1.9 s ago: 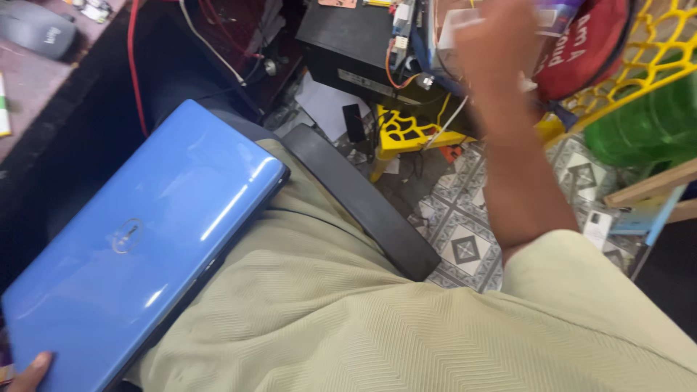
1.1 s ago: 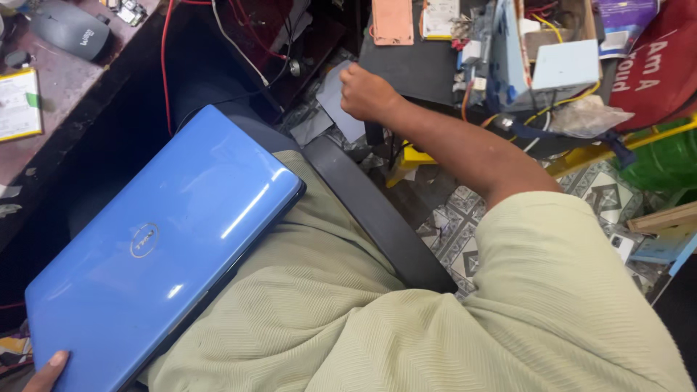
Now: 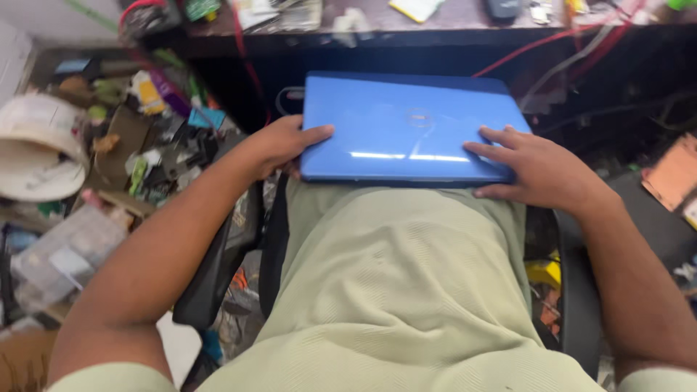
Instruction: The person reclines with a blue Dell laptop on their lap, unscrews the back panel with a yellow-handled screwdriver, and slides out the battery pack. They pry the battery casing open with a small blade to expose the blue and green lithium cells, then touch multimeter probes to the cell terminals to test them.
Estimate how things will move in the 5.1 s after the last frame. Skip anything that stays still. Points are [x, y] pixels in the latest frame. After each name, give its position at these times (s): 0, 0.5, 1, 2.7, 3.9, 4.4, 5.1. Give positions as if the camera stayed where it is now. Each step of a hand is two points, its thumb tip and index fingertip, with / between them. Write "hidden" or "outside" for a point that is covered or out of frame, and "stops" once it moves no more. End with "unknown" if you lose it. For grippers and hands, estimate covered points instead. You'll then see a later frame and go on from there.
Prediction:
blue Dell laptop: [408, 128] [413, 128] [418, 126] [428, 85] [415, 77] stops
grey computer mouse: [503, 8] [503, 8] [503, 8] hidden outside hidden hidden
left hand: [330, 128]/[328, 139] [323, 115]/[327, 134] [310, 158]/[327, 116] unknown
right hand: [483, 197]/[471, 146] [488, 181]/[478, 143] [494, 177]/[483, 143] [521, 8]/outside outside unknown

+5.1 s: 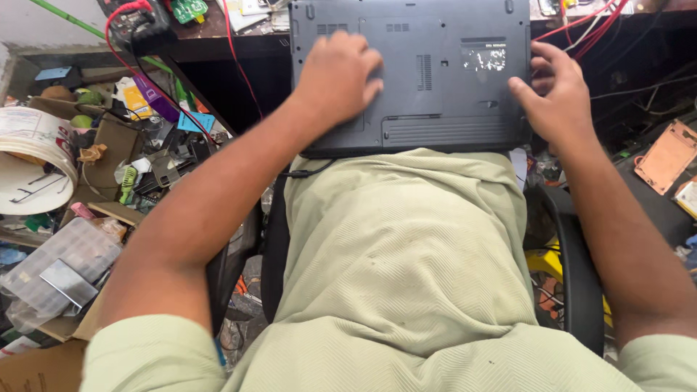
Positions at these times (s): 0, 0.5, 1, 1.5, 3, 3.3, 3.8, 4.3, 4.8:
blue Dell laptop: [412, 74] [405, 75] [405, 81] [400, 85] [387, 85] [386, 90] [395, 73] [399, 63] [399, 62]
black laptop battery pack: [444, 131] [444, 131] [450, 127] [439, 120] [429, 114] [428, 117] [434, 118] [431, 117] [428, 116]
left hand: [377, 85]/[372, 65] [388, 128]/[378, 93] [420, 141]/[431, 113] [428, 131]/[426, 115] [465, 103]/[474, 75] [469, 98]/[473, 82] [471, 106]/[476, 84] [468, 112]/[471, 99] [465, 115]/[472, 100]
right hand: [512, 80]/[532, 44] [491, 104]/[522, 62] [485, 99]/[532, 49] [483, 85]/[511, 50] [484, 80]/[500, 61] [482, 81]/[489, 78] [481, 82]/[520, 36] [478, 90]/[520, 39] [480, 91]/[513, 38]

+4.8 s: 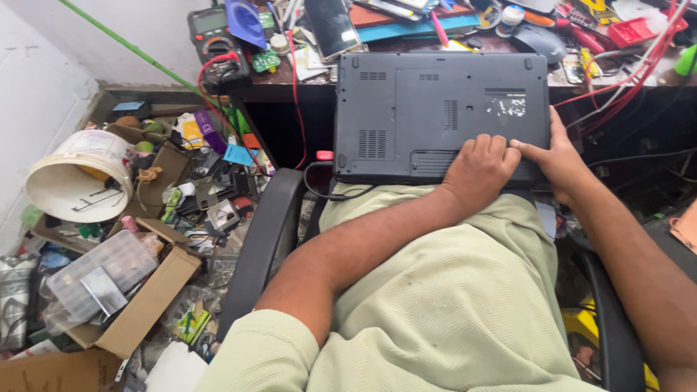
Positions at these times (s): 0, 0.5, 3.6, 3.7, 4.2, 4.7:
blue Dell laptop: [441, 118] [442, 117] [436, 119] [434, 118] [427, 122] [422, 123]
yellow-handled screwdriver: hidden hidden hidden [572, 122] [549, 143] [545, 138]
left hand: [501, 166]/[507, 153] [498, 166]/[507, 149] [468, 119]/[482, 105] [462, 120]/[488, 114] [487, 138]/[506, 136] [508, 143]/[488, 115]
right hand: [515, 146]/[545, 104] [514, 146]/[539, 104] [696, 62]/[688, 68] [620, 107]/[618, 102] [565, 137]/[573, 128] [522, 143]/[555, 128]

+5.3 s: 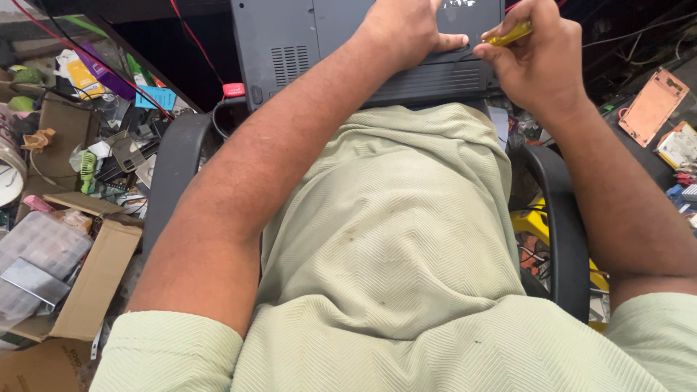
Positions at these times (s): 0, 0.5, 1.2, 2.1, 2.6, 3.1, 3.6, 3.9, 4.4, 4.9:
blue Dell laptop: [354, 35] [372, 46] [370, 41] [369, 49] [370, 42] [366, 38] [367, 42] [366, 43] [368, 35] [372, 34]
yellow-handled screwdriver: [503, 37] [469, 35] [416, 34] [406, 43] [522, 6] [541, 32] [524, 43] [529, 51] [522, 52] [459, 48]
left hand: [451, 49]/[454, 31] [404, 36]/[429, 17] [359, 52]/[384, 18] [361, 57]/[384, 22] [382, 68]/[387, 48] [420, 84]/[422, 72] [424, 81]/[424, 67] [425, 80]/[424, 65] [423, 90]/[421, 79] [400, 113]/[389, 84]
right hand: [481, 44]/[509, 27] [443, 43]/[480, 20] [393, 49]/[422, 25] [384, 57]/[406, 40] [504, 13]/outside [511, 35]/[552, 21] [502, 51]/[534, 39] [510, 56]/[535, 51] [498, 50]/[532, 43] [435, 55]/[469, 38]

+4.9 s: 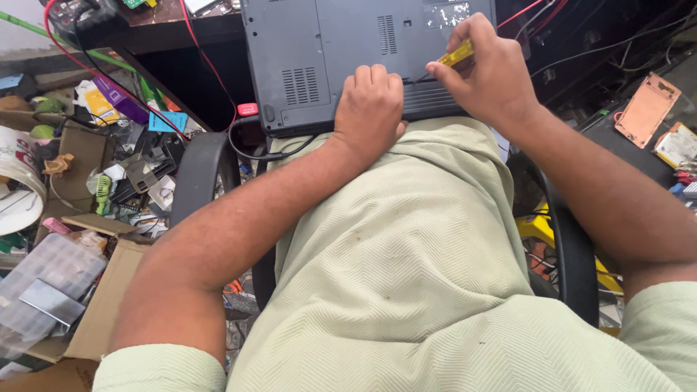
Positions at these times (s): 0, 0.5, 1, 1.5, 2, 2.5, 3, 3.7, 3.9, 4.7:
yellow-handled screwdriver: [452, 58] [433, 91] [455, 52] [430, 88] [427, 94] [469, 61] [522, 44] [521, 68] [477, 64] [403, 118]
left hand: [400, 122]/[388, 95] [400, 122]/[388, 89] [401, 120]/[389, 88] [400, 119]/[390, 87] [399, 119]/[389, 88] [399, 115]/[395, 93] [401, 102]/[403, 90] [399, 105]/[401, 93] [401, 125]/[384, 96] [392, 117]/[377, 92]
right hand: [430, 65]/[461, 48] [420, 99]/[439, 94] [432, 62]/[457, 35] [415, 95]/[429, 84] [411, 97]/[424, 90] [447, 70]/[469, 58] [501, 59]/[521, 47] [497, 70]/[523, 66] [458, 68]/[486, 58] [407, 128]/[401, 118]

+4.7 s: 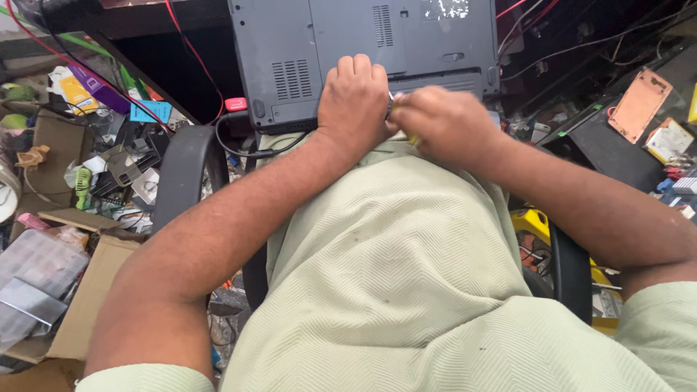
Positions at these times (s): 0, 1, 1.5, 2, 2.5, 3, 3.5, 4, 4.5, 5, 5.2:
blue Dell laptop: [365, 44] [368, 48] [375, 44] [371, 41] [370, 30] [371, 30] [365, 33] [367, 34] [360, 26] stops
yellow-handled screwdriver: [401, 114] [478, 99] [561, 52] [458, 65] [461, 42] [458, 32] [447, 41] [446, 54] [440, 65] [513, 41] [523, 77]
black laptop battery pack: [416, 87] [421, 92] [418, 91] [407, 95] [409, 88] [417, 85] [411, 89] [416, 96] [420, 105] [444, 77] [430, 126]
left hand: [388, 112]/[373, 87] [393, 98]/[390, 81] [383, 76]/[367, 53] [353, 104]/[355, 92] [370, 117]/[375, 83] [393, 82]/[390, 67] [382, 84]/[380, 77] [386, 95]/[386, 80] [393, 99]/[391, 94] [404, 88]/[404, 52] [346, 93]/[359, 85]
right hand: [405, 125]/[399, 115] [465, 100]/[472, 99] [539, 54]/[544, 45] [447, 111]/[461, 92] [447, 103]/[462, 77] [454, 99]/[465, 67] [433, 101]/[441, 73] [439, 106]/[442, 86] [440, 109]/[440, 94] [469, 94]/[494, 59] [522, 93]/[520, 73]

